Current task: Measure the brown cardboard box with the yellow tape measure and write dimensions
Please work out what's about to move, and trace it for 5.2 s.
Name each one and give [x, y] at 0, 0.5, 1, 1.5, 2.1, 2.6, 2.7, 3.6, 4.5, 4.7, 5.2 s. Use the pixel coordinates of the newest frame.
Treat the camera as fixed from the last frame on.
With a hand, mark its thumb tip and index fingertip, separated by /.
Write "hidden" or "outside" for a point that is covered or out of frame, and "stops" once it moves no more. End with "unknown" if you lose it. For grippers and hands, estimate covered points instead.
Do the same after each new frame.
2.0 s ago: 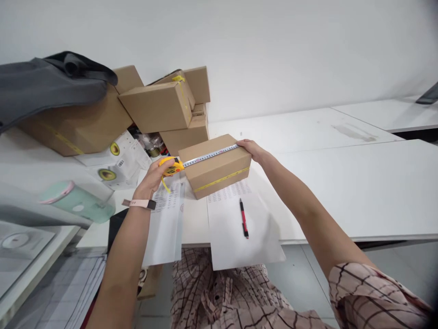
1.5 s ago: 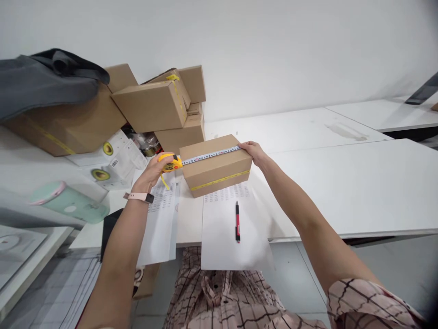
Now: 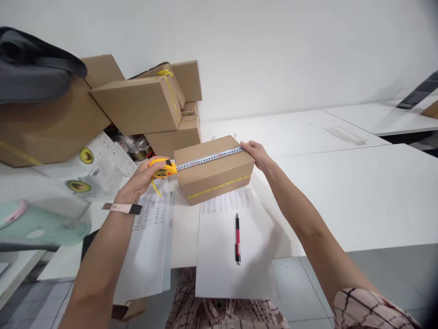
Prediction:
yellow tape measure: [163, 168] [166, 167] [172, 162] [171, 162] [161, 167] [153, 172] [152, 172] [241, 214] [180, 205] [172, 191] [221, 218]
brown cardboard box with yellow tape stripe: [214, 169] [214, 169] [214, 169] [214, 169] [214, 169] [214, 169] [214, 169] [214, 169] [212, 170] [215, 170] [210, 154]
left hand: [168, 163]/[169, 160] [170, 162]/[172, 159] [178, 156]/[177, 154] [177, 156]/[176, 154] [166, 161]/[167, 159] [157, 165]/[159, 165] [157, 168]/[160, 165] [240, 197]/[241, 202] [181, 198]/[179, 194] [173, 182]/[172, 179] [227, 212]/[223, 204]
right hand: [239, 142]/[249, 150] [238, 139]/[249, 147] [237, 138]/[249, 145] [240, 138]/[249, 146] [238, 146]/[243, 150] [236, 149]/[244, 154] [238, 145]/[246, 149] [203, 143]/[210, 145] [245, 167]/[244, 153] [241, 146]/[242, 145] [225, 126]/[226, 134]

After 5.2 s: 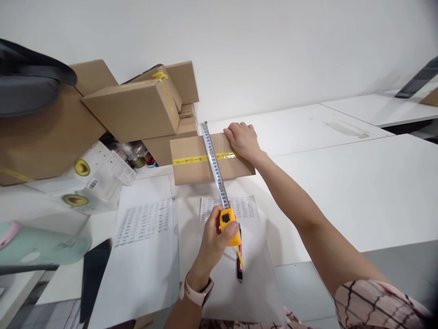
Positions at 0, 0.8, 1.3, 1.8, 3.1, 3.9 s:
yellow tape measure: [229, 227] [219, 227] [211, 230] [206, 237] [184, 184] [193, 164]
brown cardboard box with yellow tape stripe: [212, 158] [210, 155] [210, 155] [210, 161] [209, 167] [209, 167]
red and black pen: [240, 260] [240, 260] [240, 260] [240, 260] [239, 250] [276, 231]
white paper sheet with written columns: [238, 259] [238, 259] [238, 259] [238, 259] [238, 259] [233, 242]
left hand: [236, 222]/[230, 212] [228, 225]/[224, 215] [218, 229]/[218, 218] [209, 242]/[208, 220] [199, 197]/[182, 169] [241, 294]/[241, 243]
right hand: [226, 128]/[227, 136] [219, 138]/[209, 130] [220, 137]/[209, 131] [214, 142]/[217, 133] [230, 245]/[234, 236] [269, 227]/[274, 227]

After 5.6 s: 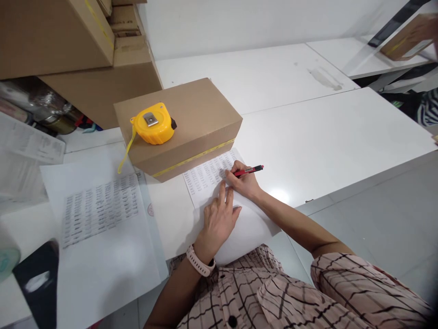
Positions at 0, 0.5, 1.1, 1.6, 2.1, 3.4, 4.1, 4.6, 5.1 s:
yellow tape measure: [155, 124] [155, 124] [155, 124] [155, 124] [155, 124] [155, 124] [208, 140] [135, 138] [61, 156]
red and black pen: [246, 171] [246, 170] [248, 169] [249, 169] [249, 169] [240, 207] stops
left hand: [237, 207]/[231, 188] [237, 207]/[230, 188] [236, 207]/[230, 188] [236, 207]/[230, 188] [236, 207]/[230, 188] [194, 187]/[189, 175] [226, 147]/[203, 118] [141, 126]/[126, 103] [43, 137]/[63, 147]
right hand: [226, 172]/[234, 177] [226, 171]/[234, 176] [226, 171]/[236, 176] [227, 171]/[236, 175] [228, 171]/[236, 175] [255, 185]/[239, 177] [281, 161]/[261, 152] [243, 90]/[256, 109] [220, 86]/[229, 91]

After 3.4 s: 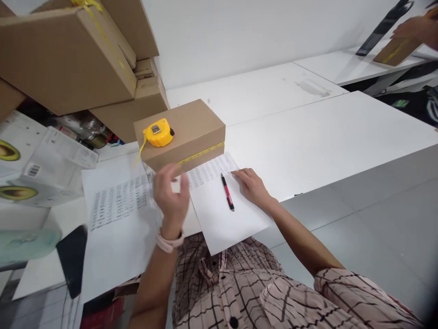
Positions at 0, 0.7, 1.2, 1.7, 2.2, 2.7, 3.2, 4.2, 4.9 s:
yellow tape measure: [159, 133] [189, 137] [144, 134] [101, 155] [117, 148] [171, 196] [210, 178] [151, 195] [125, 149]
brown cardboard box with yellow tape stripe: [181, 136] [181, 136] [181, 136] [181, 136] [181, 136] [181, 136] [181, 136] [178, 149] [181, 134]
left hand: [186, 175]/[182, 167] [200, 140]/[187, 124] [146, 126]/[140, 118] [94, 142]/[102, 151] [112, 138]/[118, 141] [166, 196]/[180, 174] [196, 161]/[208, 160] [160, 192]/[147, 180] [131, 139]/[126, 134]
right hand: [244, 181]/[230, 175] [248, 151]/[237, 148] [202, 105]/[219, 116] [209, 104]/[216, 107] [201, 110]/[204, 120] [183, 73]/[190, 88] [164, 110]/[174, 110] [214, 109]/[205, 114] [192, 82]/[197, 96]

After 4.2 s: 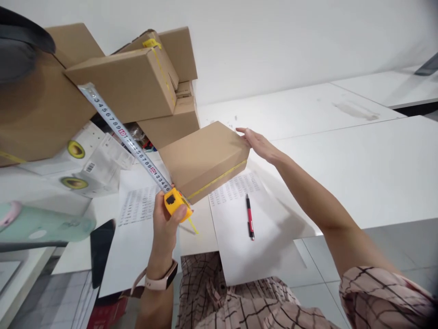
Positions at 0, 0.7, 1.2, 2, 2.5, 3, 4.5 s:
yellow tape measure: [177, 204] [164, 159] [220, 186] [239, 203] [236, 208] [238, 206] [229, 243]
brown cardboard box with yellow tape stripe: [205, 162] [210, 148] [204, 139] [204, 139] [204, 139] [204, 138] [207, 152]
left hand: [186, 203]/[175, 189] [171, 152]/[166, 146] [229, 184]/[225, 174] [250, 199]/[242, 190] [243, 205]/[239, 195] [246, 207]/[239, 194] [233, 257]/[220, 213]
right hand: [246, 129]/[235, 132] [228, 104]/[230, 115] [217, 106]/[214, 92] [215, 107]/[207, 102] [214, 107]/[211, 110] [210, 105]/[211, 111] [237, 218]/[245, 226]

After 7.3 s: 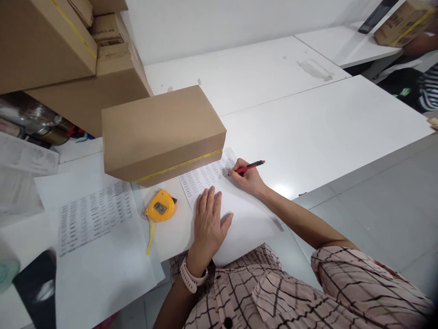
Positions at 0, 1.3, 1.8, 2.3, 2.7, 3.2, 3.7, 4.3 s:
left hand: [229, 212]/[222, 194] [230, 212]/[222, 194] [230, 212]/[222, 194] [230, 212]/[222, 193] [230, 212]/[223, 193] [211, 209]/[203, 197] [209, 203]/[199, 193] [216, 200]/[210, 186]
right hand: [227, 171]/[237, 174] [229, 170]/[238, 173] [230, 169]/[238, 173] [230, 170]/[239, 172] [232, 164]/[239, 168] stops

